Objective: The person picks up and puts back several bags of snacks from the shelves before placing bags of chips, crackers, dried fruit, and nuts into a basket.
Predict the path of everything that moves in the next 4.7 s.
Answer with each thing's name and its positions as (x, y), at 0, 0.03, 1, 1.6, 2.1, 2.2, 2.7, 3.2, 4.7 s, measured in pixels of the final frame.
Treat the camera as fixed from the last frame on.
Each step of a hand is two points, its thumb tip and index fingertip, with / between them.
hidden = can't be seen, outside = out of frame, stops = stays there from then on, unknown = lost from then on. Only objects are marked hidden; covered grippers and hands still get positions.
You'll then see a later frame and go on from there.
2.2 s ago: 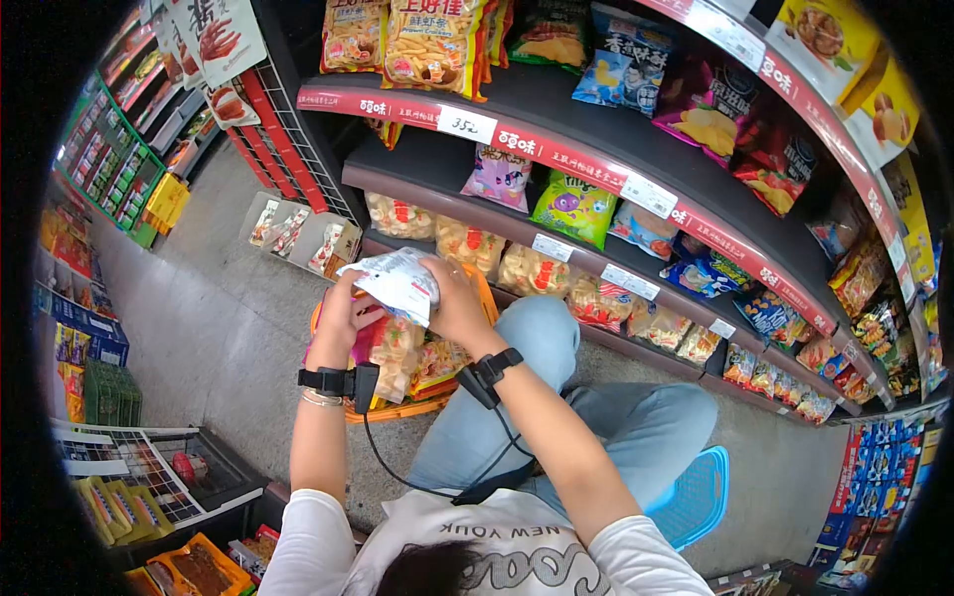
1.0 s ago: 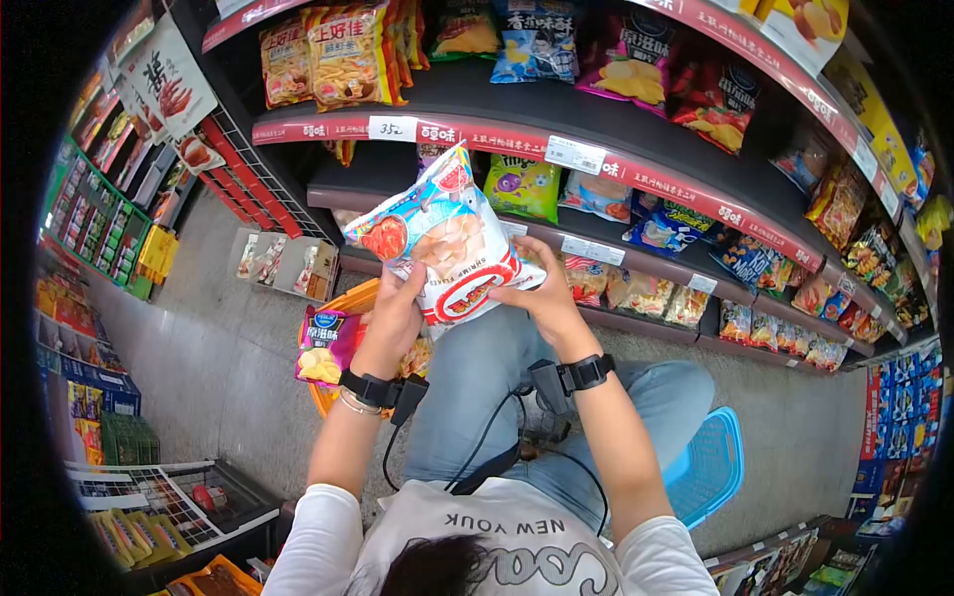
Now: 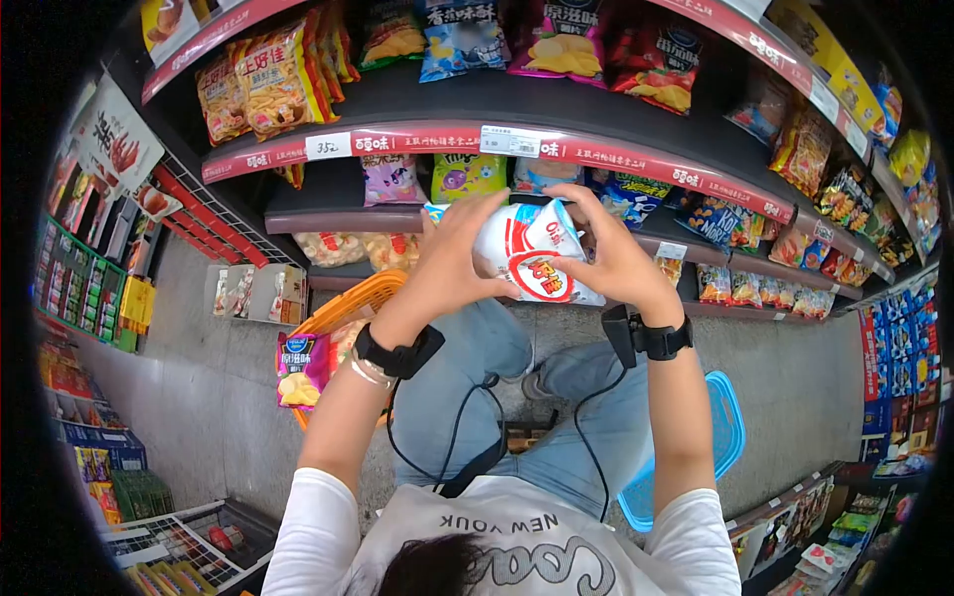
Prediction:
white and blue Oishi snack bag: (529, 250) (534, 251) (553, 214) (548, 189) (553, 191) (554, 192) (559, 191) (556, 191) (547, 186)
left hand: (518, 300)/(503, 197) (521, 302)/(510, 203) (550, 232)/(524, 202) (552, 186)/(524, 168) (557, 182)/(533, 170) (556, 181)/(534, 171) (556, 181)/(537, 164) (555, 180)/(538, 173) (319, 328)/(310, 327)
right hand: (557, 264)/(554, 192) (561, 267)/(556, 194) (558, 238)/(576, 207) (559, 194)/(585, 167) (565, 192)/(594, 168) (566, 193)/(595, 168) (558, 192)/(597, 168) (563, 196)/(597, 173) (345, 309)/(350, 301)

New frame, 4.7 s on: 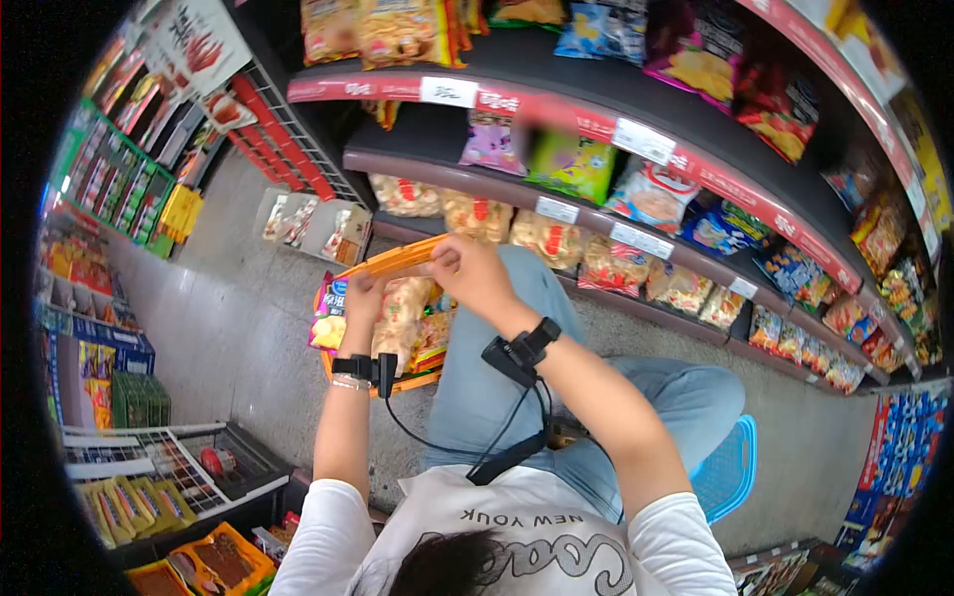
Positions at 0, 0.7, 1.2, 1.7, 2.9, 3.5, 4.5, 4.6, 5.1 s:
magenta potato chip bag: (329, 313) (354, 320) (366, 320) (350, 296) (688, 201) (731, 73) (712, 67) stops
left hand: (383, 278)/(372, 273) (344, 313)/(330, 315) (349, 316)/(345, 318) (323, 297)/(337, 294) (691, 228)/(672, 185) (730, 79)/(695, 35) (679, 88)/(630, 36) (642, 110)/(600, 60) (398, 293)/(378, 273)
right hand: (433, 267)/(439, 259) (375, 314)/(382, 316) (377, 314)/(385, 312) (363, 302)/(378, 274) (696, 257)/(719, 212) (723, 95)/(754, 76) (749, 114)/(772, 112) (715, 132)/(735, 127) (413, 308)/(419, 294)

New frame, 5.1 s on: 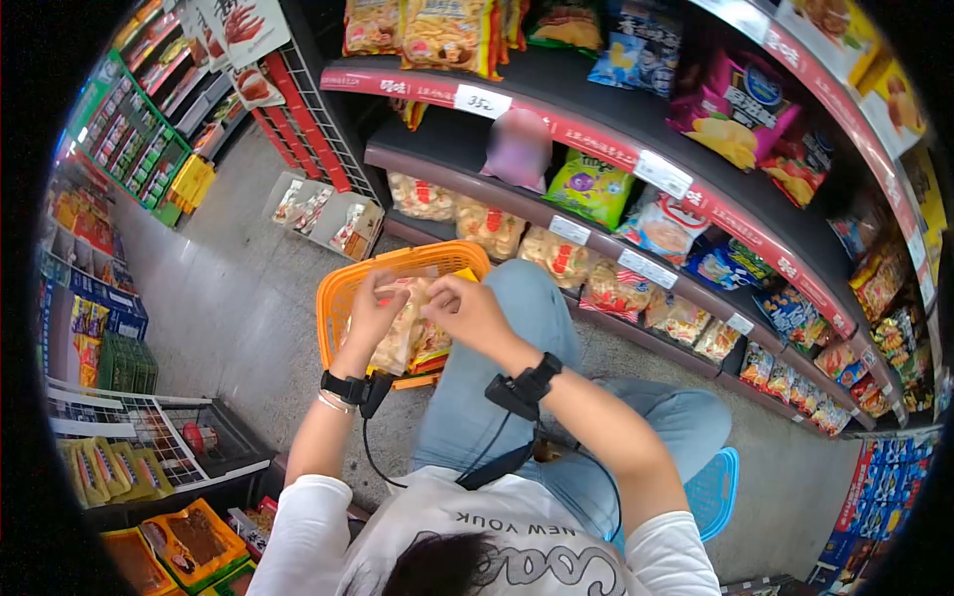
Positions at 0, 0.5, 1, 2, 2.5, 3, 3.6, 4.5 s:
clear bag of round crackers: (400, 331) (390, 318) (391, 318) (358, 292) (377, 245) (387, 202) (412, 180) (421, 214)
left hand: (408, 293)/(390, 271) (362, 326)/(348, 322) (361, 317)/(356, 320) (313, 324)/(317, 317) (343, 295)/(344, 260) (361, 261)/(356, 220) (392, 214)/(385, 187) (409, 230)/(397, 219)
right hand: (425, 309)/(431, 296) (395, 319)/(404, 305) (396, 324)/(399, 323) (385, 282)/(379, 282) (409, 273)/(418, 227) (437, 252)/(441, 194) (455, 209)/(461, 179) (436, 226)/(440, 214)

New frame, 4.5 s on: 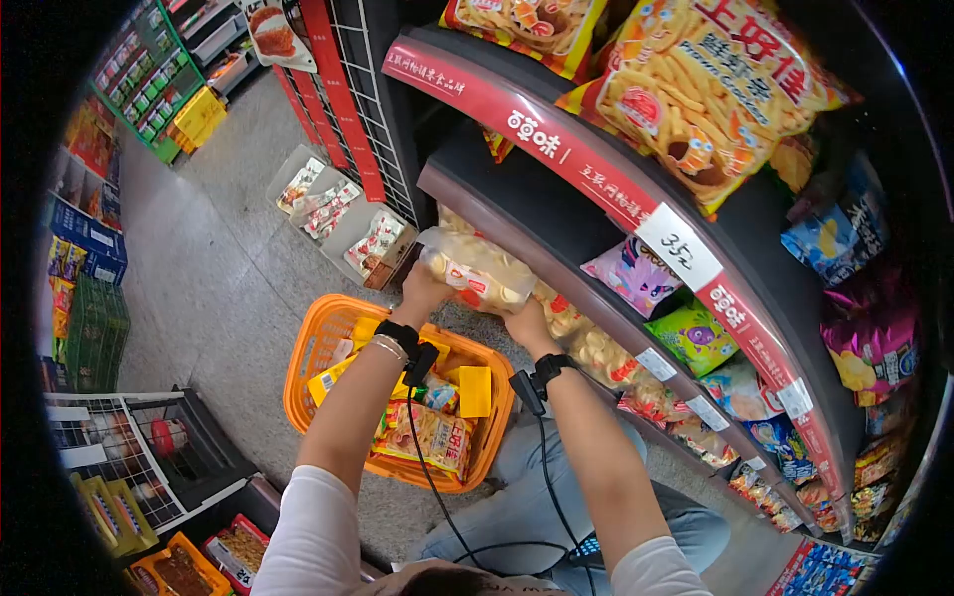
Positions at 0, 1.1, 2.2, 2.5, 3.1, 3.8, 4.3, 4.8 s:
left hand: (455, 288)/(442, 265) (468, 246)/(455, 223) (470, 247)/(467, 253) (475, 249)/(485, 251) (476, 255)/(466, 254) (475, 252)/(472, 249) (481, 252)/(450, 235) (485, 229)/(458, 217)
right hand: (498, 305)/(505, 287) (515, 274)/(527, 259) (513, 272)/(527, 264) (517, 275)/(527, 266) (516, 278)/(522, 270) (502, 265)/(511, 259) (502, 269)/(513, 267) (523, 259)/(537, 253)

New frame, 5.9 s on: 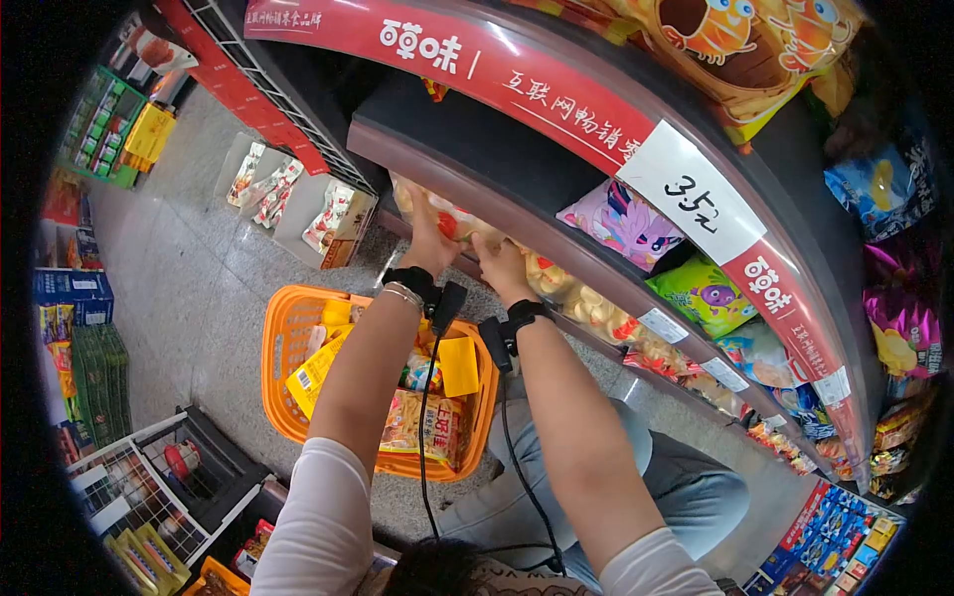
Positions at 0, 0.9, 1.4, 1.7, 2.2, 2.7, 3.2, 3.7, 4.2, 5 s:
clear bag of round crackers: (446, 219) (440, 198) stops
yellow Oishi prawn cracker bag: (422, 426) (422, 426) (406, 427) (407, 440) (400, 439) (475, 489) (489, 484) (469, 337) (471, 155) (412, 108)
left hand: (409, 183)/(452, 189) (358, 326)/(353, 313) (391, 422)/(386, 410) (389, 439)/(389, 432) (365, 453)/(358, 428) (461, 514)/(446, 461) (432, 483)/(428, 419) (436, 387)/(396, 297) (467, 205)/(403, 137) (441, 165)/(368, 111)
right hand: (470, 238)/(483, 238) (426, 336)/(434, 348) (425, 399)/(432, 400) (421, 405)/(424, 409) (438, 417)/(444, 406) (499, 521)/(516, 449) (512, 505)/(541, 432) (490, 363)/(521, 298) (491, 182)/(538, 150) (459, 146)/(478, 107)

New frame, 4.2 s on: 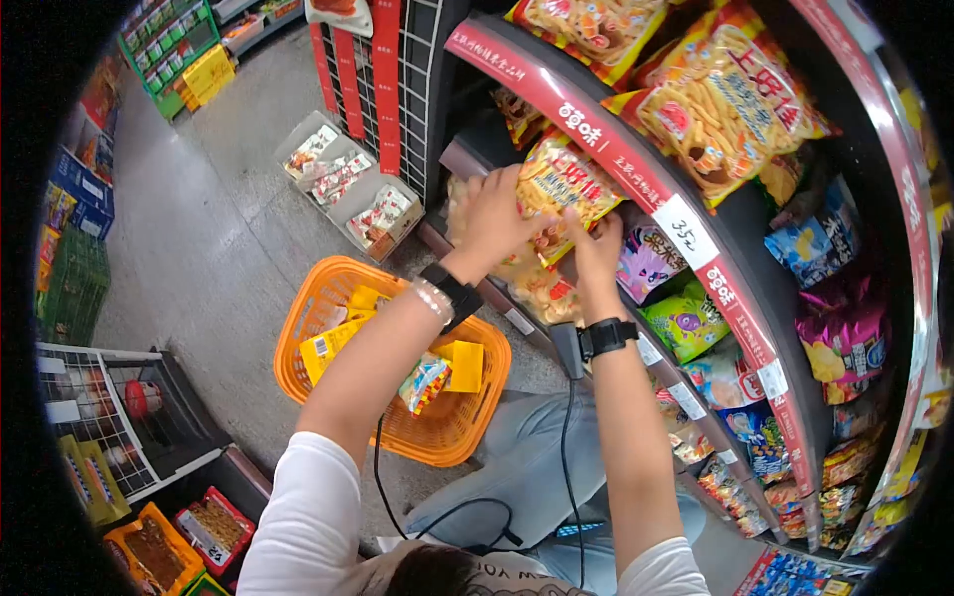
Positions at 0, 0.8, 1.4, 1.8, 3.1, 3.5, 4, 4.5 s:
yellow Oishi prawn cracker bag: (565, 191) (535, 151) (548, 151) (571, 137) (565, 158) (565, 158) hidden hidden
yellow Oishi prawn cracker bag: (723, 107) (723, 107) (723, 107) (723, 107) (723, 107) (723, 107) (730, 97) (668, 114)
left hand: (551, 221)/(524, 166) (540, 192)/(502, 141) (550, 185)/(519, 136) (578, 159)/(560, 120) (622, 259)/(617, 230) (611, 240)/(610, 217) (719, 155)/(667, 55) (663, 195)/(634, 90)
right hand: (568, 211)/(594, 201) (553, 184)/(569, 164) (561, 184)/(584, 172) (578, 177)/(607, 156) (648, 277)/(650, 266) (659, 285)/(663, 273) (735, 200)/(768, 180) (709, 250)/(766, 207)

